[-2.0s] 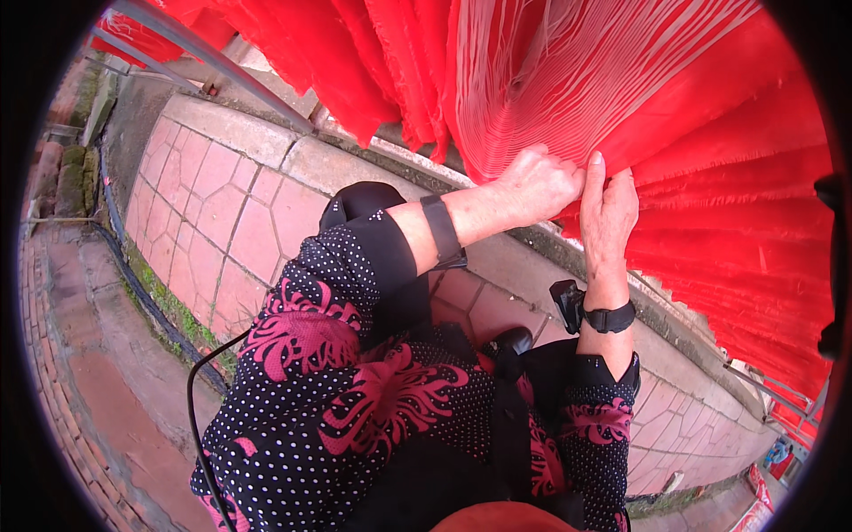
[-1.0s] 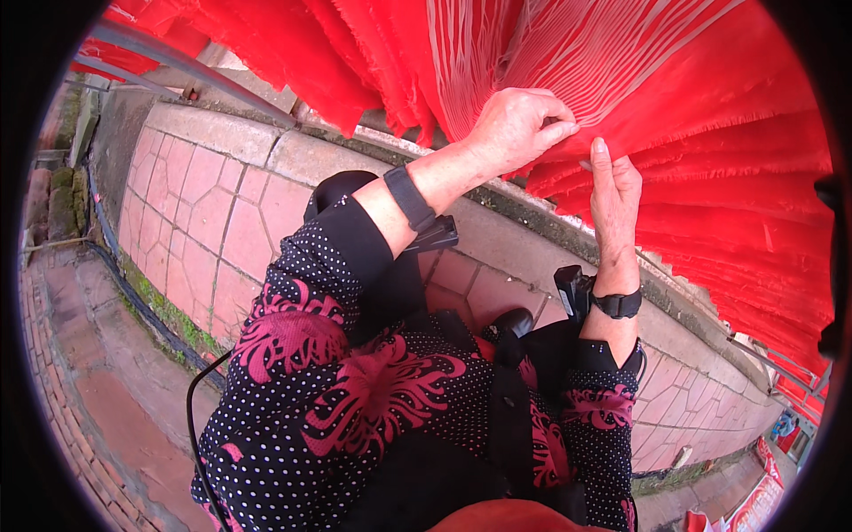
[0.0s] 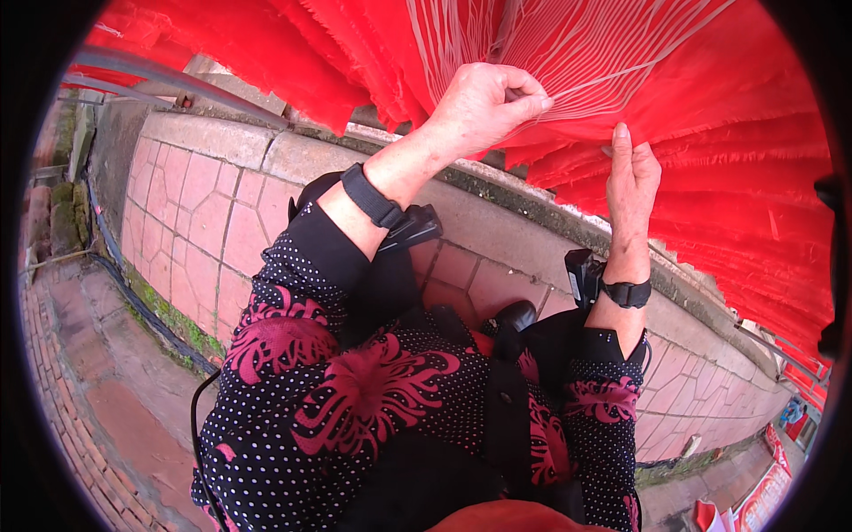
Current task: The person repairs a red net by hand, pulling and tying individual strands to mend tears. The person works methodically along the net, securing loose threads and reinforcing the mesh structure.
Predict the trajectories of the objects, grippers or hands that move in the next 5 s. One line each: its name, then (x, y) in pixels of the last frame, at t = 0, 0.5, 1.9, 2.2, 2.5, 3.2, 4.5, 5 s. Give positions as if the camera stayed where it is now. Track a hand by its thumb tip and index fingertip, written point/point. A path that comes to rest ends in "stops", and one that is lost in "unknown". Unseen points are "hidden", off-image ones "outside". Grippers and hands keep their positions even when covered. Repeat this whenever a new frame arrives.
red net with loose pale strands: (559, 53) (557, 60) (576, 44) (583, 43) (583, 41) (574, 36) (530, 32) (528, 33)
left hand: (547, 104)/(542, 103) (541, 148)/(539, 144) (560, 113)/(556, 105) (557, 132)/(554, 125) (564, 148)/(571, 135) (560, 115)/(557, 100) (530, 89)/(536, 85) (521, 83)/(528, 94)
right hand: (620, 128)/(603, 129) (625, 125)/(610, 138) (592, 130)/(581, 134) (600, 131)/(591, 137) (601, 130)/(589, 132) (589, 129)/(579, 129) (601, 122)/(592, 109) (622, 123)/(614, 109)

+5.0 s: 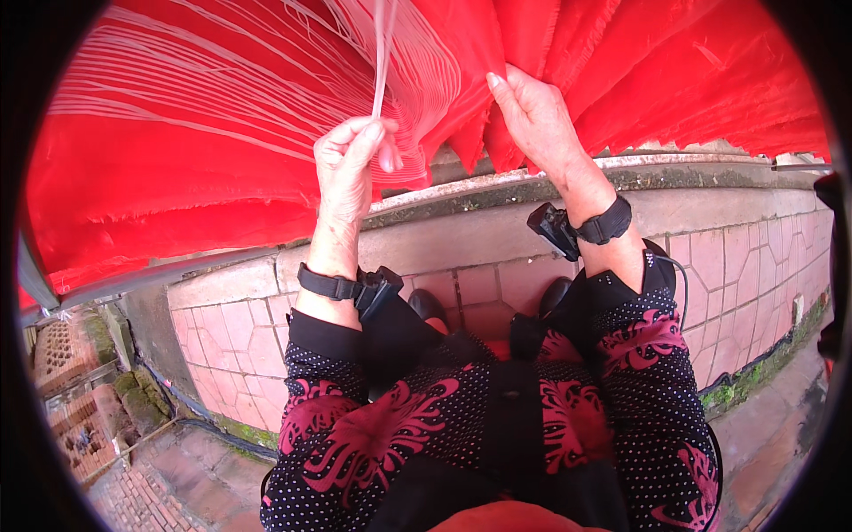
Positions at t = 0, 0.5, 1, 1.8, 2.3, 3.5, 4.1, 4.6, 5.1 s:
red net with loose pale strands: (353, 80) (344, 80) (365, 76) (365, 88) (357, 83) (387, 70) (412, 16) (399, 20) (406, 36)
left hand: (375, 124)/(394, 124) (425, 138)/(427, 122) (434, 117)/(429, 107) (416, 114)/(411, 106) (393, 110)/(398, 108) (442, 124)/(445, 117) (418, 137)/(413, 134) (431, 101)/(433, 88) (458, 132)/(447, 110)
right hand: (492, 77)/(483, 70) (484, 89)/(474, 82) (462, 111)/(449, 100) (455, 118)/(440, 108) (469, 102)/(456, 92) (489, 92)/(490, 102) (488, 95)/(490, 106) (484, 102)/(486, 111) (485, 105)/(478, 99)

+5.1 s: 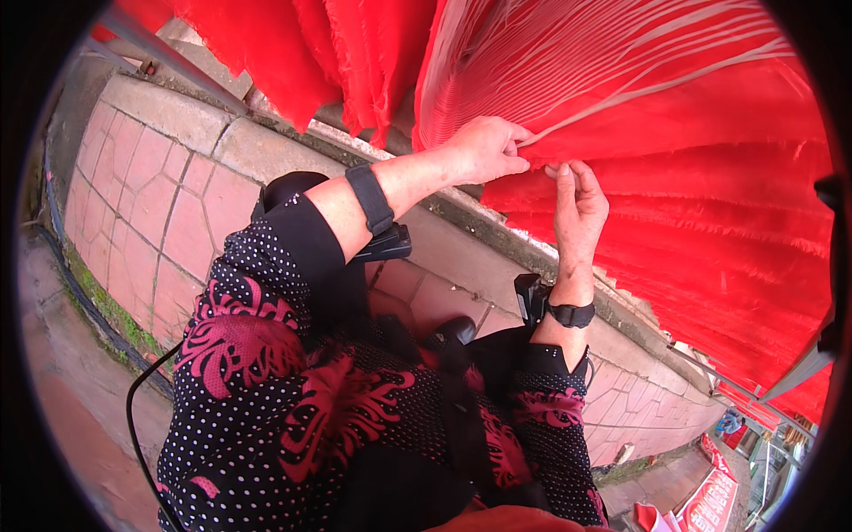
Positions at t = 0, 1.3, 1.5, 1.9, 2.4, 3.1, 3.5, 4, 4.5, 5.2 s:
red net with loose pale strands: (566, 73) (513, 36) (507, 37) (501, 21) (474, 1) outside outside outside outside (477, 9)
left hand: (526, 167)/(526, 142) (457, 42)/(467, 35) (471, 63)/(489, 65) (462, 77)/(481, 74) (458, 83)/(474, 80) outside outside outside outside outside
right hand: (561, 168)/(558, 159) (511, 105)/(514, 85) (495, 91)/(507, 70) (528, 34)/(555, 7) outside outside outside outside outside (429, 63)/(431, 63)

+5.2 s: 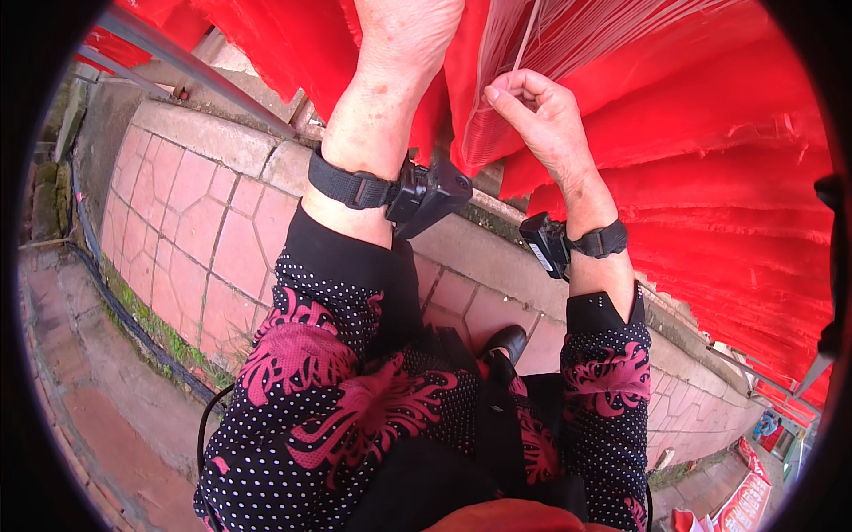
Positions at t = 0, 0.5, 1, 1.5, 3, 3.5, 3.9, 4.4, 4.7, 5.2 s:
red net with loose pale strands: (532, 47) (518, 79) (527, 95) (514, 86) (465, 64) (462, 66) (464, 69) (491, 81) (503, 85) (522, 88)
left hand: outside outside outside outside outside outside outside outside outside (486, 134)/(463, 138)
right hand: (487, 92)/(487, 92) (515, 130)/(511, 127) (561, 137)/(557, 129) (534, 130)/(531, 121) (437, 127)/(439, 116) (430, 125)/(433, 120) (436, 121)/(438, 117) (457, 142)/(458, 136) (464, 154)/(464, 150) (474, 155)/(472, 152)

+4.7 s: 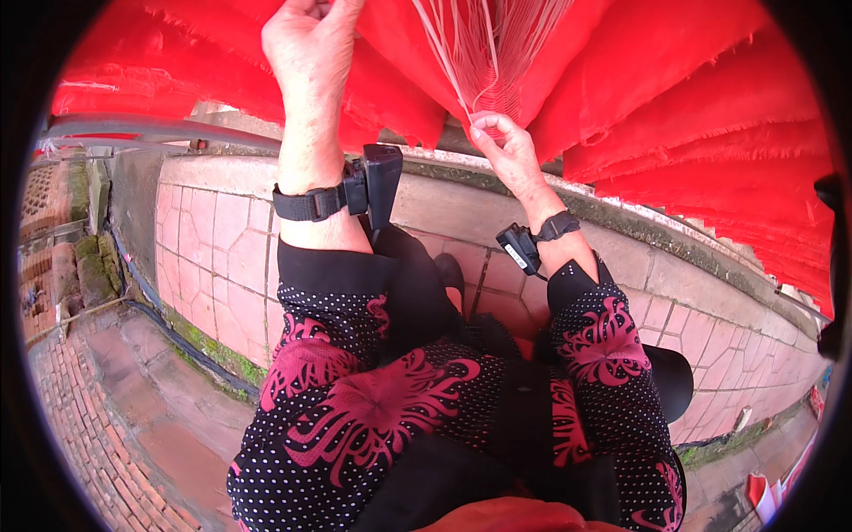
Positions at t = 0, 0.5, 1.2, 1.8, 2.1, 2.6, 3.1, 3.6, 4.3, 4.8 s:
red net with loose pale strands: (479, 51) (503, 47) (509, 35) (524, 16) (534, 1) outside (511, 33) (491, 49) (489, 26) (544, 0)
left hand: outside (471, 107)/(450, 118) (492, 119)/(495, 114) (474, 135)/(471, 125) (489, 133)/(496, 108) (478, 71)/(481, 52) (422, 30)/(426, 6) (426, 37)/(409, 1) (382, 18)/(370, 23) (480, 43)/(466, 49)
right hand: (471, 132)/(471, 128) (482, 130)/(480, 128) (491, 131)/(490, 126) (509, 125)/(507, 122) (510, 123)/(508, 120) (502, 126)/(500, 124) (497, 127)/(496, 124) (488, 137)/(485, 126) (565, 140)/(556, 132) (614, 319)/(610, 310)

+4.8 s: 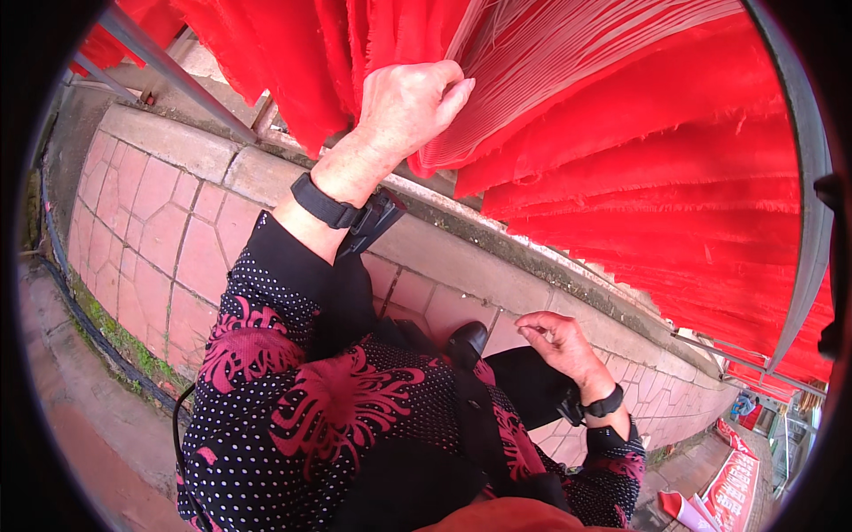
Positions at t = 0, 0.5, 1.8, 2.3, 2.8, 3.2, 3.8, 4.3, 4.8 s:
red net with loose pale strands: (532, 66) (558, 70) (559, 52) (564, 46) (559, 54) (572, 47) (573, 58) (558, 67) (557, 61)
left hand: (471, 83)/(455, 85) (510, 140)/(490, 109) (530, 124)/(529, 107) (522, 131)/(518, 126) (537, 153)/(534, 141) (537, 108)/(541, 92) (529, 95)/(530, 89) (523, 125)/(523, 130) (539, 147)/(536, 139)
right hand: (523, 332)/(519, 324) (501, 257)/(497, 243) (554, 133)/(547, 120) (557, 135)/(541, 137) (554, 137)/(534, 137) (557, 139)/(536, 144) (562, 137)/(543, 161) (573, 138)/(552, 138) (550, 133)/(538, 137)

